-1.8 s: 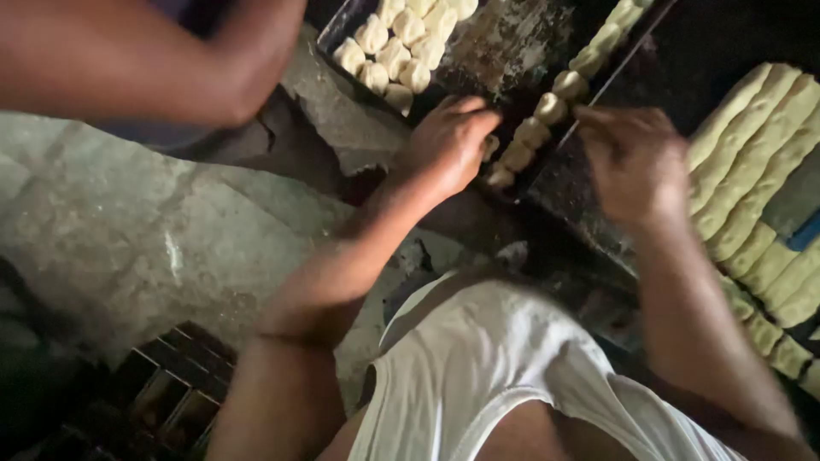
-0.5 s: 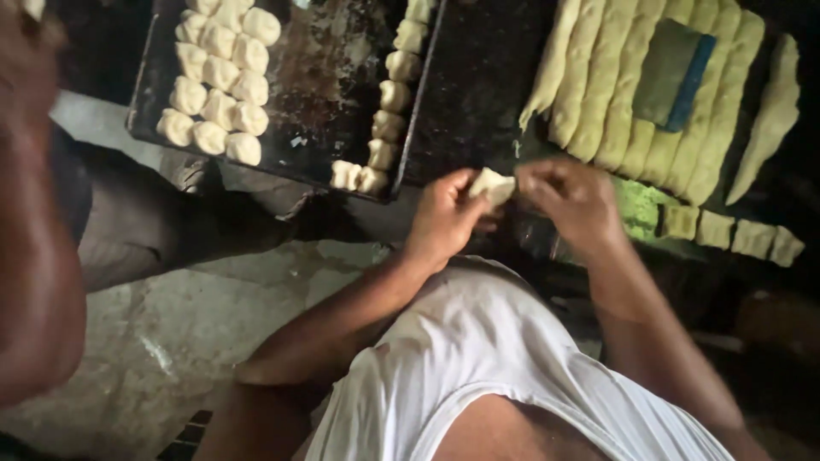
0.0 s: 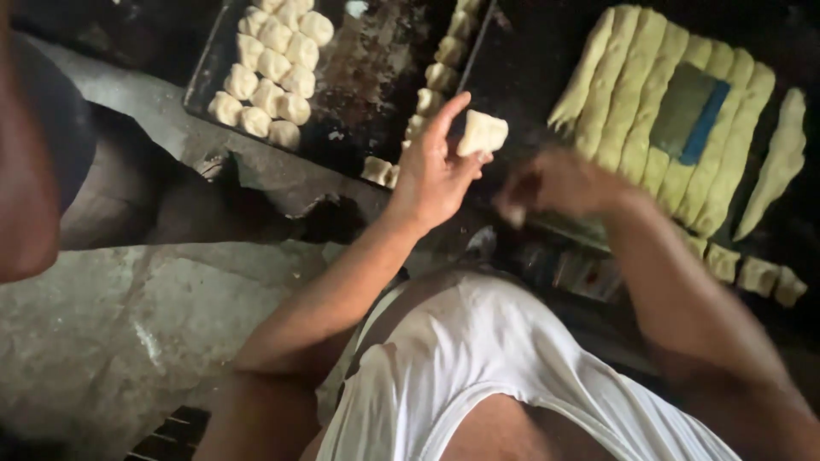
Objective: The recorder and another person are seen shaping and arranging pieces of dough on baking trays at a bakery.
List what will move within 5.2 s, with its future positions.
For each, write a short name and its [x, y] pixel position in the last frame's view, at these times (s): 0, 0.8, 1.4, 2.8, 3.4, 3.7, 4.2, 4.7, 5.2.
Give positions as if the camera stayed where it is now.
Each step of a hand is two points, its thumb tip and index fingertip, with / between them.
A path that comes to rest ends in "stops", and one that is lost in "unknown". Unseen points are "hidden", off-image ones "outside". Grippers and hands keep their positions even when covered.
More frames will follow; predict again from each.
small dough piece: [482, 133] [536, 176] [537, 196] [485, 155] [406, 131] [376, 134] [377, 140] [374, 147] [374, 147]
small dough piece: [693, 246] [693, 246] [693, 246] [693, 246] [693, 246] [693, 246] [677, 259] [663, 271] [474, 183]
left hand: [481, 155]/[472, 104] [520, 169]/[536, 171] [531, 218]/[530, 184] [482, 160]/[489, 138] [325, 129]/[313, 88] [362, 129]/[365, 108] [369, 137]/[377, 128] [419, 126]/[422, 94] [478, 193]/[486, 187]
right hand: [533, 192]/[512, 182] [526, 206]/[536, 188] [548, 175]/[559, 165] [503, 185]/[509, 182] [407, 115]/[406, 112] [458, 106]/[448, 99] [677, 203]/[666, 194] [673, 278]/[688, 275] [547, 158]/[546, 158]

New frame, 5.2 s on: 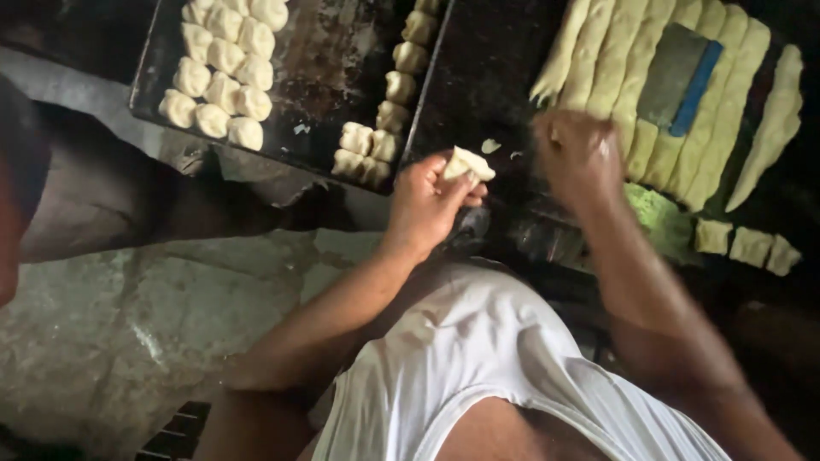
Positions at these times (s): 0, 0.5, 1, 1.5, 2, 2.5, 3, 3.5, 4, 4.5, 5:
small dough piece: [468, 166] [444, 140] [478, 162] [508, 175] [483, 179] [476, 167] [459, 175] [385, 161] [333, 105] [350, 113] [341, 110]
small dough piece: [712, 237] [712, 237] [712, 237] [712, 237] [712, 237] [712, 237] [712, 237] [712, 237] [712, 237] [712, 237] [670, 251]
left hand: [473, 175]/[481, 168] [442, 157]/[447, 141] [479, 168]/[494, 161] [502, 194]/[482, 187] [479, 185]/[459, 188] [473, 177]/[442, 115] [465, 174]/[482, 158] [376, 152]/[377, 123] [321, 91]/[328, 75] [335, 88]/[346, 88] [474, 184]/[478, 160]
right hand: [542, 129]/[541, 129] [508, 197]/[494, 176] [474, 201]/[485, 157] [525, 177]/[523, 156] [511, 140]/[530, 86] [512, 156]/[510, 122] [468, 219]/[473, 186] [410, 135]/[409, 124] [446, 60]/[436, 49] unknown

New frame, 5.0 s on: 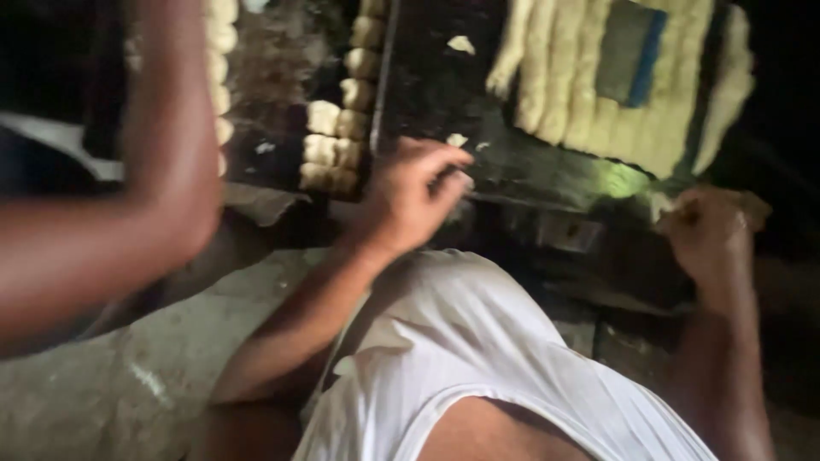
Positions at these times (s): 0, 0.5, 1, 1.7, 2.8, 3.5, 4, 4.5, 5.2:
small dough piece: [664, 209] [447, 192] [489, 163] [486, 181] [402, 157] [408, 142] [374, 170] [313, 115] [320, 95]
left hand: [462, 178]/[462, 154] [454, 187]/[449, 169] [499, 180]/[493, 164] [478, 168]/[478, 158] [419, 154]/[420, 132] [426, 143]/[424, 122] [389, 165]/[393, 154] [280, 117]/[273, 99] [321, 88]/[324, 80]
right hand: [660, 215]/[671, 207] [490, 62]/[495, 41] [525, 134]/[527, 121] [499, 179]/[506, 168] [465, 128]/[460, 118] [445, 151]/[439, 128] [389, 143]/[369, 131] [340, 87]/[341, 82] [693, 162]/[680, 157]

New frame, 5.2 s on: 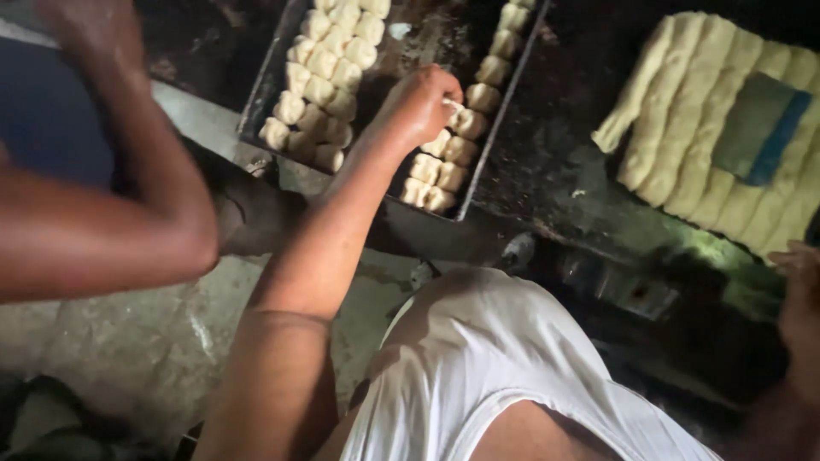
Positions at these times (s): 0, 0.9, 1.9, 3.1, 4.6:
small dough piece: [450, 111] [404, 146] stops
small dough piece: hidden [665, 299] [608, 243] [535, 200] [434, 86]
left hand: [449, 105]/[455, 99] [620, 277]/[634, 234] [582, 257]/[584, 228] [546, 196]/[547, 172] [419, 74]/[426, 45]
right hand: [802, 266]/[786, 257] [671, 305]/[672, 291] [601, 242]/[614, 231] [572, 231]/[566, 218] [516, 61]/[506, 59]

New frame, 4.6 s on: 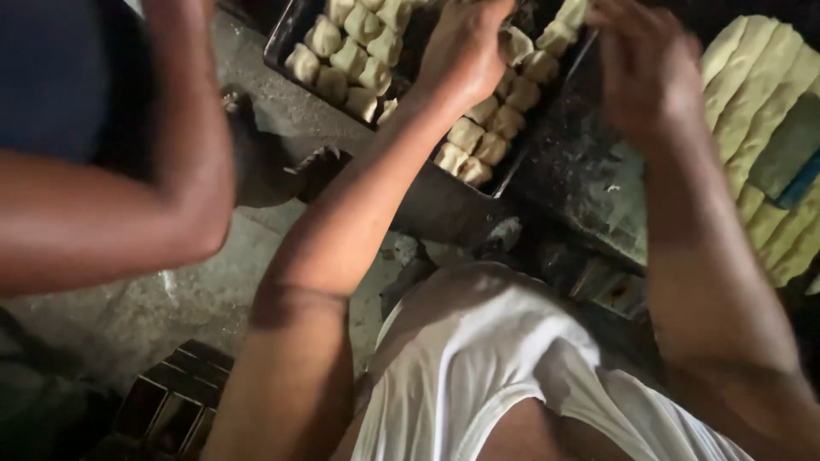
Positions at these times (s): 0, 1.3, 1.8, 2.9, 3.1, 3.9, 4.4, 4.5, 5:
small dough piece: [515, 46] [498, 73] stops
small dough piece: hidden [696, 308] [550, 151] [586, 179] [582, 183] [640, 197] [630, 203] [629, 196] [613, 210]
left hand: [492, 31]/outside [632, 269]/[645, 248] [523, 155]/[531, 123] [566, 183]/[566, 179] [574, 206]/[565, 190] [615, 211]/[611, 199] [606, 208]/[616, 191] [605, 202]/[621, 185] [580, 197]/[580, 186]
right hand: [608, 34]/[594, 30] [706, 332]/[711, 318] [752, 213]/[752, 201] [587, 179]/[600, 169] [586, 179]/[594, 156] [633, 186]/[635, 172] [618, 216]/[635, 210] [603, 225]/[630, 209] [622, 194]/[621, 181]

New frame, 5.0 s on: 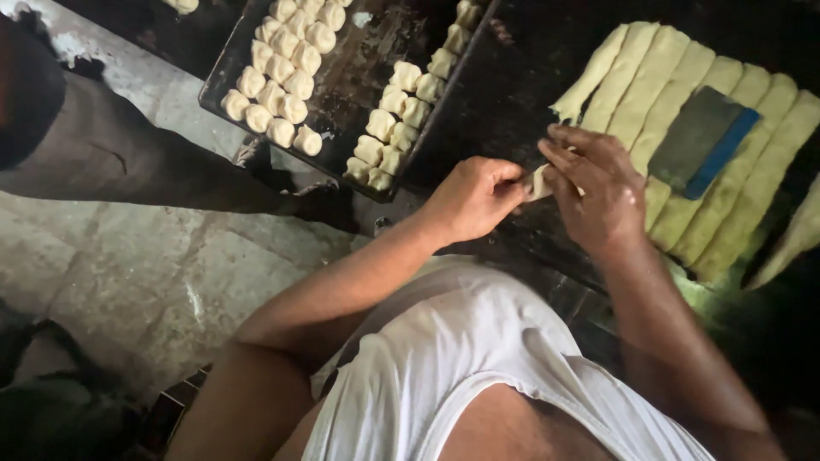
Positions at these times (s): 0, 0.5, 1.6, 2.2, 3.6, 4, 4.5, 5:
small dough piece: [539, 183] [509, 197] [427, 74] hidden [555, 73] stops
long dough strip: [761, 187] [761, 187] hidden [731, 228] [776, 330] [773, 329] [768, 327] [733, 304]
left hand: [524, 184]/[525, 175] [467, 145]/[469, 107] [438, 76]/[439, 64] [505, 63]/[505, 45] [699, 312]/[662, 304] [672, 296]/[639, 292] [640, 283]/[611, 273] [580, 253]/[578, 230]
right hand: [554, 173]/[546, 159] [529, 194]/[525, 184] [605, 153]/[603, 148] [788, 158]/[819, 132] [794, 362]/[807, 351] [719, 340]/[739, 321] [678, 319]/[708, 298] [589, 294]/[623, 259]

